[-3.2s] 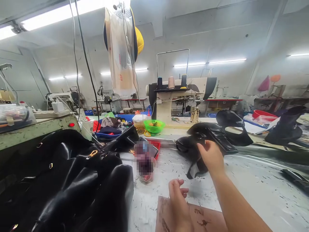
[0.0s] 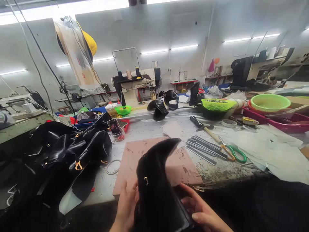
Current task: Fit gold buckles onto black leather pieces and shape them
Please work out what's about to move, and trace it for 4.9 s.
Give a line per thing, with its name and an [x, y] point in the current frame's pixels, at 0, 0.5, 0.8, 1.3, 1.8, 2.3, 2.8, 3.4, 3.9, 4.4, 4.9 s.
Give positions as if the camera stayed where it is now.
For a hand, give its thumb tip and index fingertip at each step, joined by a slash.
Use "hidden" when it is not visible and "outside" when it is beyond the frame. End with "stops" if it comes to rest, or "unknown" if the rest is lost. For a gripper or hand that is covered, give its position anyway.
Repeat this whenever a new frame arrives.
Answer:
black leather boot upper: [157, 187] [166, 193] [175, 192] [172, 187] [162, 188] [176, 185] [181, 180] [165, 165] [164, 166] [163, 164] [162, 164]
gold buckle: hidden hidden [213, 175] [218, 175] [192, 194] hidden hidden [168, 197] [172, 189] [174, 189] [171, 188]
left hand: [131, 180]/[146, 178] [137, 228]/[139, 203] [113, 225]/[118, 216] [116, 189]/[118, 186] [138, 196]/[144, 190] outside outside [178, 229]/[176, 224] [164, 186]/[163, 198] [169, 194]/[173, 196] [168, 193]/[171, 194]
right hand: [191, 210]/[178, 186] [188, 190]/[185, 190] [199, 180]/[203, 172] [203, 177]/[225, 163] [185, 199]/[180, 189] [186, 212]/[183, 217] [201, 186]/[206, 199] [167, 202]/[167, 201] [176, 192]/[168, 186] [175, 189]/[170, 187] [173, 194]/[170, 190]

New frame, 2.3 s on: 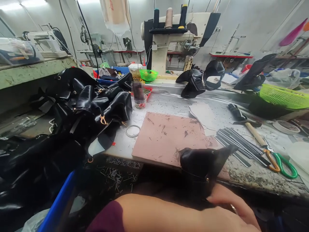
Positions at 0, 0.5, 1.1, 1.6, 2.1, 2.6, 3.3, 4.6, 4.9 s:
black leather boot upper: [203, 169] [214, 169] [198, 147] [197, 149] [196, 145] [196, 145] [204, 150] [207, 151] [210, 152]
gold buckle: hidden hidden [191, 177] [206, 175] [206, 175] [202, 172] [202, 170] [202, 178] [208, 180]
left hand: outside outside [218, 222]/[211, 212] [192, 167]/[187, 176] [197, 176]/[200, 179] [197, 176]/[199, 177] [192, 172]/[202, 171] [182, 159]/[166, 137] [188, 171]/[196, 165]
right hand: [220, 203]/[211, 203] [250, 187]/[248, 199] [188, 180]/[190, 180] [210, 179]/[201, 170] [211, 177]/[204, 172] [207, 180]/[203, 175] [245, 181]/[247, 197] [202, 177]/[199, 169] [205, 177]/[204, 171]

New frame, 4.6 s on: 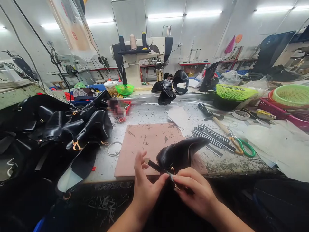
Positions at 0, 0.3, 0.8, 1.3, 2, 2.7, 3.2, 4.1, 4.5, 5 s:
gold buckle: [177, 187] [181, 187] [181, 188] [176, 186] [176, 188] [176, 191] [179, 188] [174, 198] [175, 194] [177, 190]
left hand: [160, 172]/[141, 153] [166, 183]/[171, 175] [168, 183]/[175, 174] [171, 183]/[176, 186] [176, 187]/[170, 178] [172, 194]/[171, 187] [174, 199]/[176, 188] [171, 212]/[170, 196] [165, 201]/[171, 197] [172, 201]/[178, 197]
right hand: [179, 184]/[172, 179] [181, 184]/[175, 179] [181, 190]/[180, 186] [179, 190]/[180, 192] [178, 194]/[172, 201] [178, 203]/[176, 198] [180, 195]/[181, 201] [178, 204]/[176, 200] [179, 200]/[174, 194] [178, 191]/[182, 198]

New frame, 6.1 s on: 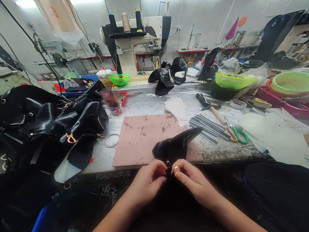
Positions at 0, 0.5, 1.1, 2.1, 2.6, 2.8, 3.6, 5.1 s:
gold buckle: [176, 169] [181, 166] [179, 165] [182, 169] [184, 169] [184, 170] [179, 173] [182, 178]
left hand: [162, 178]/[167, 171] [162, 171]/[163, 174] [167, 171]/[173, 173] [169, 172]/[177, 174] [172, 176]/[181, 175] [172, 174]/[178, 177] [168, 176]/[175, 185] [171, 169]/[174, 182]
right hand: [175, 171]/[175, 175] [182, 167]/[181, 170] [184, 167]/[180, 169] [183, 160]/[182, 162] [183, 159]/[182, 162] [179, 164]/[179, 159] [180, 166]/[178, 167] [185, 158]/[178, 156]

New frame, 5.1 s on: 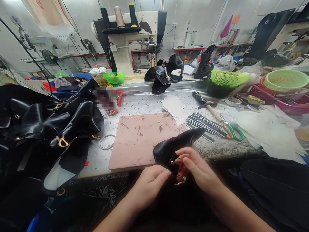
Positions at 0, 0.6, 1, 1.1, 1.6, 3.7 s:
black leather boot upper: [172, 150] [171, 150] [167, 150] [162, 149] [154, 134] [152, 126]
gold buckle: [181, 179] [176, 179] [180, 167] [177, 162] hidden [156, 117]
left hand: [169, 172]/[173, 185] [168, 179]/[164, 186] [156, 168]/[147, 146] [156, 170]/[146, 143] [145, 149]/[158, 139] unknown
right hand: [183, 159]/[176, 157] [174, 163]/[170, 157] [167, 136]/[170, 137] [173, 139]/[174, 139] [196, 116]/[194, 116] [166, 110]/[167, 108]

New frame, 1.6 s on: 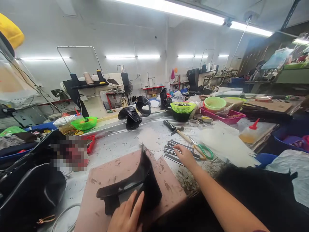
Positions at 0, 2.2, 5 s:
black leather boot upper: [135, 187] [127, 184] [127, 184]
white paper insert: hidden [148, 140] [127, 217]
right hand: [173, 148]/[172, 148] [147, 147]/[148, 145] unknown

